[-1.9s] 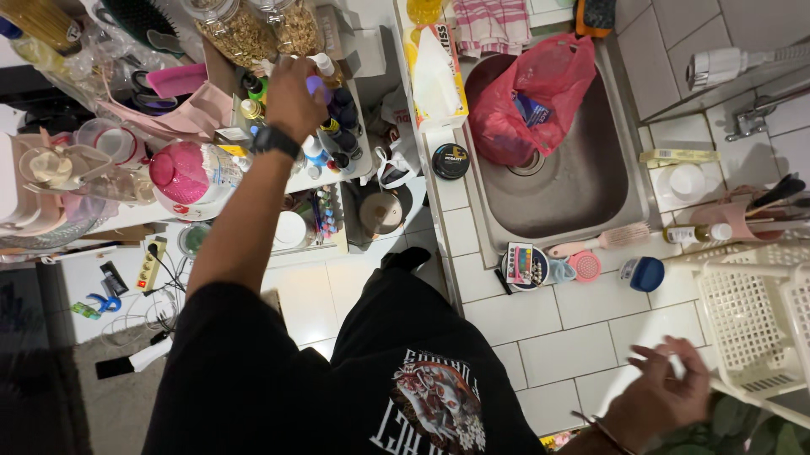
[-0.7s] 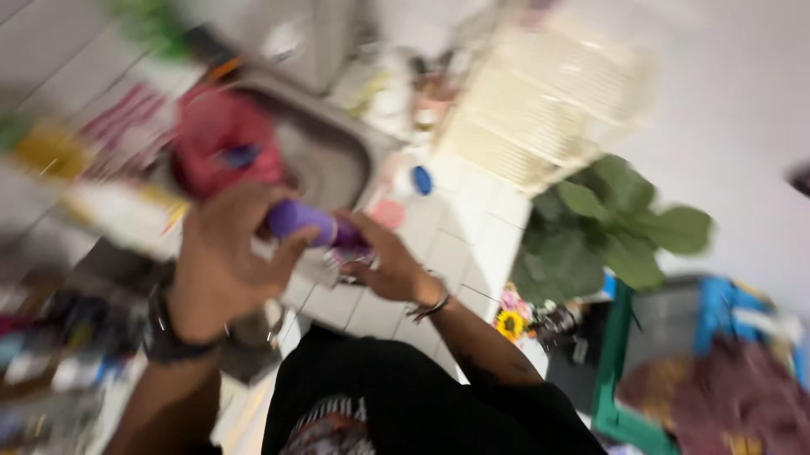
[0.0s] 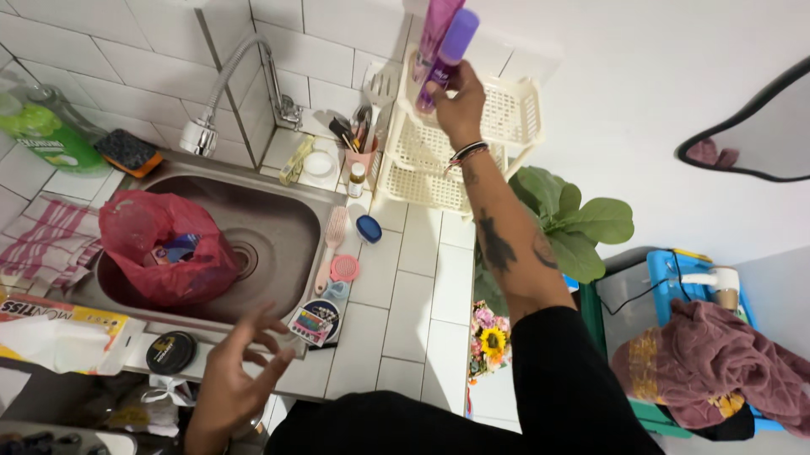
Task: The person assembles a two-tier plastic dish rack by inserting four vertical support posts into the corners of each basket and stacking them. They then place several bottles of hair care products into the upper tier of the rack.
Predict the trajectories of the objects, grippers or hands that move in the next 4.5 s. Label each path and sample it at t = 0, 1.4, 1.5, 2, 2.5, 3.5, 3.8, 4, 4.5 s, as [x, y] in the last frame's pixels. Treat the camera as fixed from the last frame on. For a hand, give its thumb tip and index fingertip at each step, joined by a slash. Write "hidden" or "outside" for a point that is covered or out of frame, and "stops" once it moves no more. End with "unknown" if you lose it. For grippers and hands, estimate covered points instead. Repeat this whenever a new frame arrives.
purple spray bottle: [447, 61] hidden hidden hidden hidden hidden hidden hidden [424, 57]
orange pump bottle: hidden outside outside outside outside [166, 438] [207, 408] [237, 387] [306, 322]
left hand: [290, 351]/[275, 306] outside outside outside outside outside outside outside [31, 396]/outside
right hand: [430, 85]/[443, 63] [403, 238]/[406, 223] [404, 276]/[406, 263] [388, 290]/[388, 280] [388, 287]/[388, 278] [217, 407]/[202, 395] [253, 376]/[243, 365] [280, 357]/[273, 345] [327, 299]/[324, 292]

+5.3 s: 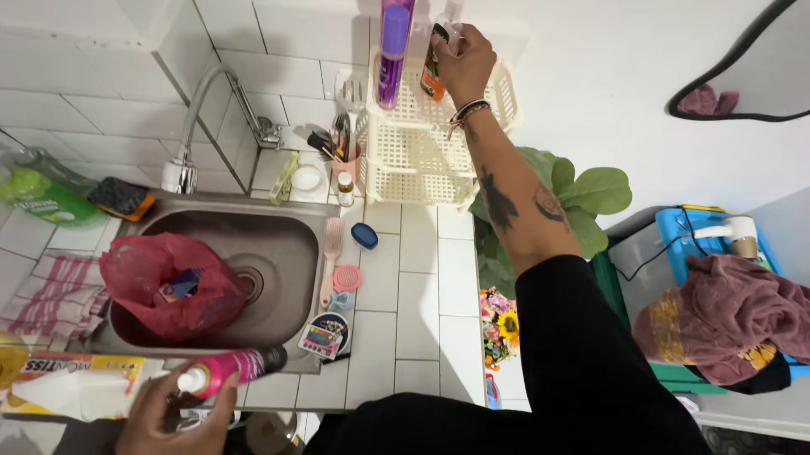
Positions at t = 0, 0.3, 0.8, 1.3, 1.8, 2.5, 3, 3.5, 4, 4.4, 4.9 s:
orange pump bottle: [435, 66] [432, 51] [432, 48] [419, 49] [414, 60] [414, 60] [414, 60] [414, 60] [414, 60] hidden hidden
pink and black spray can: [232, 369] [237, 383] [288, 357] [317, 331] [315, 325] [459, 94] [439, 33] [438, 33] [438, 67] hidden hidden
left hand: [231, 379]/[199, 364] [240, 389]/[209, 373] [289, 363]/[261, 339] [314, 339]/[290, 314] [315, 331]/[292, 306] [360, 280]/[318, 229] [259, 369]/[224, 352] [249, 368]/[215, 351] [241, 406]/[221, 389] outside outside
right hand: [437, 36]/[453, 28] [432, 29]/[445, 21] [426, 47]/[453, 27] [411, 58]/[423, 28] [438, 53]/[457, 22] [433, 131]/[453, 97] [433, 60]/[443, 31] [438, 70]/[445, 35] [448, 89]/[458, 64] [354, 293]/[352, 292] [286, 438]/[278, 431]

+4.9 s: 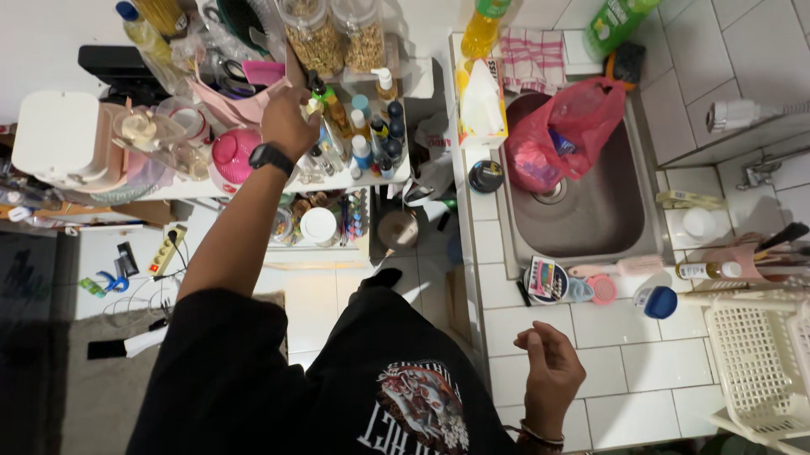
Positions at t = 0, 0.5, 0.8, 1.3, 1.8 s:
green bottle with black pump: [318, 92] [320, 87] [321, 82] [325, 70] [484, 261]
left hand: [318, 114]/[310, 97] [317, 84]/[317, 65] [310, 75]/[306, 70] [313, 39]/[311, 24] [502, 248]/[524, 204]
right hand: [534, 335]/[534, 323] [485, 283]/[486, 275] [474, 272]/[475, 264] [457, 256]/[464, 239] [463, 281]/[488, 246]

